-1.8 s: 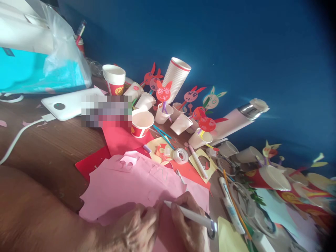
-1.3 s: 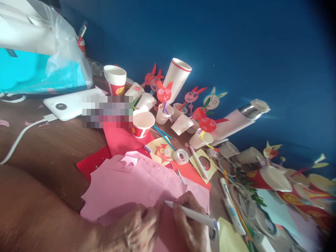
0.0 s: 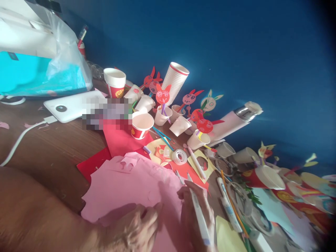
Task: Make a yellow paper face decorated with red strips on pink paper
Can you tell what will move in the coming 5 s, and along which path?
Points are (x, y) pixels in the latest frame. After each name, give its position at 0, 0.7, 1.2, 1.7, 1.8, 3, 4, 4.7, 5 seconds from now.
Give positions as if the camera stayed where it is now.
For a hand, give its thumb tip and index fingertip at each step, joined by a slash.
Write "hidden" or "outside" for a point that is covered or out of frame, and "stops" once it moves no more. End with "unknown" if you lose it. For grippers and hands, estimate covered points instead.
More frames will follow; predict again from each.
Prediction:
white pen: (200, 216) (185, 193) stops
left hand: (146, 251)/(157, 229) (164, 173)/(156, 184) (156, 183)/(152, 193) (165, 171)/(159, 179) (166, 167)/(158, 174) (145, 142)/(147, 147) (158, 189)/(154, 184) (157, 146)/(155, 154) (162, 148)/(158, 154)
right hand: (187, 191)/(183, 184) (194, 189)/(182, 179) (159, 206)/(156, 202) (171, 198)/(170, 203) (174, 195)/(173, 200) (175, 199)/(166, 198) (178, 187)/(169, 186) (175, 205)/(168, 209) (170, 199)/(164, 205)

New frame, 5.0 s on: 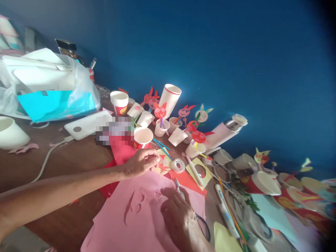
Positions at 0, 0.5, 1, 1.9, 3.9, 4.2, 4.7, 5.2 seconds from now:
white pen: (178, 190) (178, 190) (178, 190) (178, 190) (186, 209) (201, 195) (207, 198) (207, 198)
pink paper sheet with cut edges: (141, 207) (141, 207) (141, 207) (141, 207) (141, 207) (141, 207) (144, 214) (136, 206)
left hand: (161, 160)/(157, 165) (161, 163)/(158, 169) (164, 176)/(159, 180) (166, 199)/(162, 201) outside (161, 198)/(164, 201) (160, 181)/(167, 180) (153, 146)/(150, 148)
right hand: (169, 206)/(164, 211) (164, 197)/(160, 200) (189, 190)/(185, 190) (168, 197)/(165, 200) (187, 200)/(186, 195) (199, 195)/(196, 189) (174, 195)/(176, 202) (190, 180)/(184, 183)

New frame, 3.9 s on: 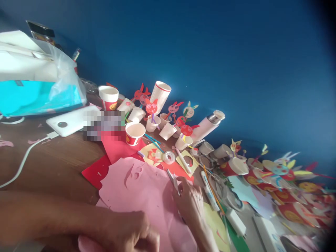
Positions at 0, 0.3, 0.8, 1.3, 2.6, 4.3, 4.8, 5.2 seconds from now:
white pen: (177, 190) (189, 178) (194, 179) stops
pink paper sheet with cut edges: (144, 195) (144, 195) (141, 197) (133, 190) (129, 194) (124, 195) stops
black-handled scissors: (181, 194) (181, 194) (181, 194) (181, 194) (178, 184) (174, 183) (173, 181) (175, 178)
left hand: outside (156, 182)/(158, 185) (154, 168)/(161, 166) (148, 136)/(144, 139) (152, 150)/(148, 155) (144, 173)/(145, 180) (142, 177)/(147, 178) (143, 173)/(149, 174)
right hand: (177, 186)/(177, 181) (188, 180)/(185, 175) (166, 181)/(169, 187) (180, 165)/(175, 169) (174, 179)/(174, 181) (169, 181)/(168, 184) (168, 181)/(167, 183) (170, 178)/(170, 180)

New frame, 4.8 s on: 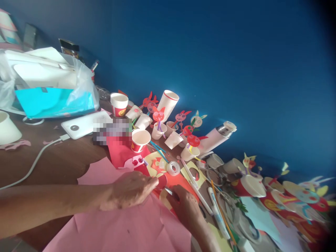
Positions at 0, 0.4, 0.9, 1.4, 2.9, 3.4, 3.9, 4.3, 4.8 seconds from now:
pink paper sheet with cut edges: (123, 209) (124, 206) (132, 194) (130, 200) stops
black-handled scissors: (176, 196) (179, 193) (182, 196) (186, 200) stops
yellow paper circle: (165, 198) (165, 198) (169, 190) (152, 197) stops
left hand: (144, 187)/(150, 189) (146, 183)/(151, 185) (147, 167)/(154, 167) (154, 172)/(153, 177) (155, 186)/(154, 187) (148, 188)/(140, 194) (148, 188)/(140, 195) (149, 187)/(147, 193) (144, 244)/(152, 218)
right hand: (171, 194)/(171, 197) (174, 192)/(173, 194) (176, 187)/(175, 181) (162, 196)/(156, 186) (162, 188)/(159, 196) (158, 195)/(157, 202) stops

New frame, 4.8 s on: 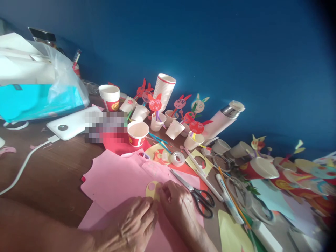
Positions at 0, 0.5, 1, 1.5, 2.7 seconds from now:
left hand: (153, 243)/(159, 214) (153, 229)/(160, 212) (151, 219)/(157, 210) (154, 226)/(157, 212) (158, 216)/(158, 219)
right hand: (165, 188)/(165, 197) (169, 186)/(169, 195) (172, 191)/(167, 192) (168, 196)/(163, 196) (167, 192)/(162, 195)

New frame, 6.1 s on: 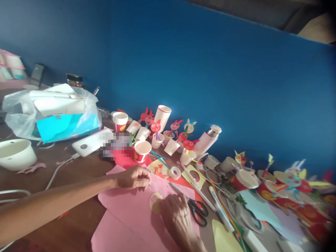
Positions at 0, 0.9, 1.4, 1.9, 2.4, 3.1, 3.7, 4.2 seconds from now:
small pink paper cutout: hidden hidden (160, 162) (179, 176) (157, 183) (162, 186) (164, 190) (154, 178)
left hand: (152, 182)/(147, 187) (154, 202)/(154, 203) (159, 163)/(157, 162) (175, 179)/(173, 178) (157, 185)/(154, 183) (163, 191)/(161, 194) (162, 185)/(160, 193) (156, 178)/(152, 184)

